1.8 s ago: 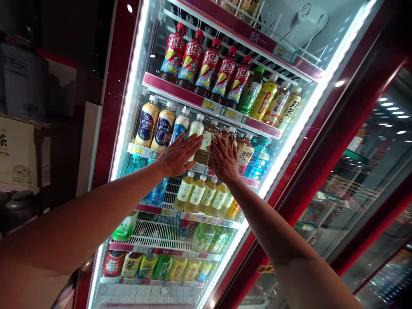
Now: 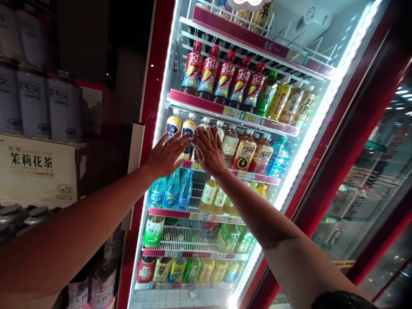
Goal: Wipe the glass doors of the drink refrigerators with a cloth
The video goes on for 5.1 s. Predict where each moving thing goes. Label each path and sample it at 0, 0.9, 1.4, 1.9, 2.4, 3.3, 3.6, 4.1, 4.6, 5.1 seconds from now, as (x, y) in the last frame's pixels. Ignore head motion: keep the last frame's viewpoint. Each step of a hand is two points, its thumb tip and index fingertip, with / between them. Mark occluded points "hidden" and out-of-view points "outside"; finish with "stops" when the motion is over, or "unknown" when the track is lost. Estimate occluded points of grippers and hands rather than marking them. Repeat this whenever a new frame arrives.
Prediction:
brown cleaning cloth: (205, 142) (175, 130) (162, 115) (158, 106) (166, 111) (181, 128) (198, 125) (210, 131) (223, 135) (235, 142)
left hand: (183, 159)/(191, 141) (167, 136)/(165, 107) (163, 134)/(146, 97) (163, 135)/(143, 97) (161, 132)/(151, 100) (153, 127)/(161, 106) (164, 127)/(161, 104) (164, 129)/(159, 107) (164, 125)/(162, 107) (165, 128)/(163, 106)
right hand: (196, 148)/(192, 132) (164, 141)/(157, 124) (150, 127)/(143, 111) (146, 118)/(139, 100) (157, 119)/(149, 102) (174, 135)/(168, 120) (188, 132)/(183, 116) (201, 137)/(198, 120) (215, 141)/(210, 126) (227, 148)/(222, 133)

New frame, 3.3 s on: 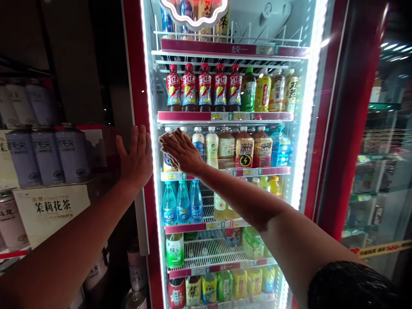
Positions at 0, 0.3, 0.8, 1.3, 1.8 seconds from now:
brown cleaning cloth: (174, 145) (189, 138) (202, 140) (215, 141) (230, 145)
left hand: (148, 152)/(151, 131) (158, 148)/(151, 129) stops
right hand: (170, 153)/(161, 141) (181, 147)/(173, 134) (195, 148)/(188, 134) (209, 148)/(201, 136) (223, 152)/(215, 139)

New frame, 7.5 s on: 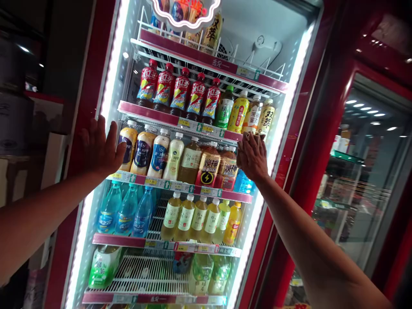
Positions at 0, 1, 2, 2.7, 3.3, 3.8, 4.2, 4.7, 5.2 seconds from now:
brown cleaning cloth: (250, 151) (230, 146) (204, 137) (166, 135) (159, 126) (149, 123) (137, 117) (118, 112) (104, 107)
left hand: (126, 142)/(114, 122) (124, 146)/(116, 125) (124, 150)/(116, 128) (120, 155)/(116, 131) (108, 147)/(112, 134) (98, 135)/(100, 109) (89, 134)/(99, 109) (90, 132)/(90, 99) (86, 122)/(71, 87)
right hand: (241, 152)/(243, 135) (220, 146)/(220, 129) (194, 136)/(196, 120) (158, 138)/(155, 121) (147, 127)/(146, 108) (136, 125)/(137, 108) (124, 121)/(124, 104) (106, 117)/(100, 101) (91, 117)/(83, 98)

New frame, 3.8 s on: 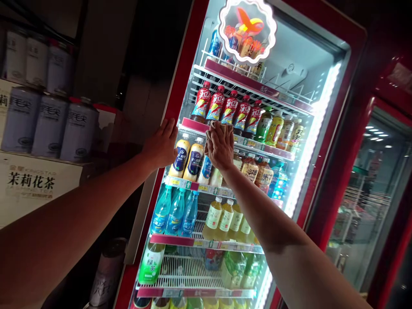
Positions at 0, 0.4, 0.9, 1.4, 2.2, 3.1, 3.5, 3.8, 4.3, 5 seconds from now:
brown cleaning cloth: (218, 140) (209, 135) (195, 130) (183, 126) (183, 113) (215, 129) (214, 137) (221, 145) (238, 147) (270, 149)
left hand: (176, 149)/(176, 126) (169, 148)/(175, 126) (168, 146)/(172, 119) (170, 139)/(168, 111) (183, 141)/(162, 117) (178, 153)/(171, 126) (190, 138)/(181, 114) (200, 139)/(184, 114) (201, 141)/(195, 118) (202, 143)/(193, 119)
right hand: (207, 141)/(207, 126) (198, 137)/(197, 123) (185, 134)/(180, 120) (172, 133)/(167, 118) (171, 119)/(166, 104) (201, 134)/(203, 117) (206, 144)/(201, 129) (213, 151)/(210, 135) (231, 153)/(228, 138) (258, 152)/(260, 136)

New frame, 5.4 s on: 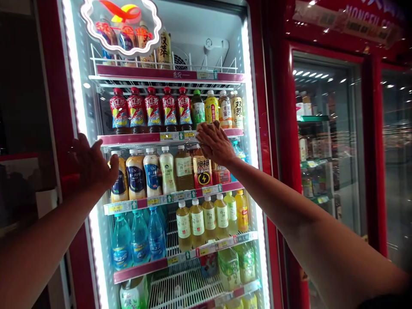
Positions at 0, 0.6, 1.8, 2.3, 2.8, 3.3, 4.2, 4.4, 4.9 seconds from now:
brown cleaning cloth: (210, 138) (230, 139) (266, 137) (263, 131) (259, 131) (250, 132) (222, 137) (226, 133) (222, 134)
left hand: (120, 157)/(100, 138) (137, 160)/(126, 139) (142, 164)/(125, 142) (140, 165)/(125, 144) (138, 166)/(125, 144) (136, 165)/(126, 145) (138, 165)/(130, 146) (138, 165)/(131, 146) (150, 158)/(145, 139)
right hand: (202, 146)/(196, 130) (221, 144)/(220, 128) (254, 143)/(257, 127) (254, 137)/(255, 121) (250, 135)/(251, 120) (245, 136)/(242, 121) (217, 137)/(216, 120) (218, 136)/(217, 118) (214, 134)/(216, 115)

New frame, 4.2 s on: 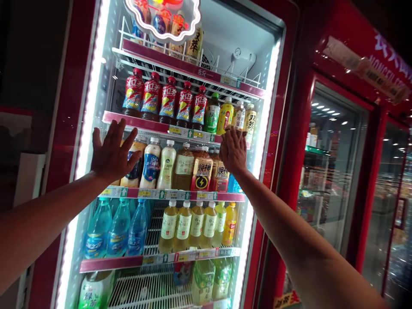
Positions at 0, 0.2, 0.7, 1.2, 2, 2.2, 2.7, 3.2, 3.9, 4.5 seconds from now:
brown cleaning cloth: (232, 144) (236, 142) (232, 141) (217, 139) (195, 130) (182, 134) (167, 130) (152, 127) (121, 128) (100, 120)
left hand: (141, 151)/(138, 129) (141, 151)/(138, 129) (155, 147)/(155, 126) (168, 149)/(172, 127) (164, 144)/(157, 117) (159, 141)/(150, 117) (133, 138)/(142, 125) (112, 133)/(129, 126) (76, 127)/(94, 120) (71, 134)/(72, 105)
right hand: (227, 144)/(230, 126) (228, 142)/(232, 124) (224, 139)/(232, 121) (208, 138)/(213, 119) (186, 131)/(190, 113) (173, 135)/(172, 117) (156, 135)/(154, 118) (140, 128)/(138, 110) (108, 131)/(106, 113) (85, 126)/(77, 106)

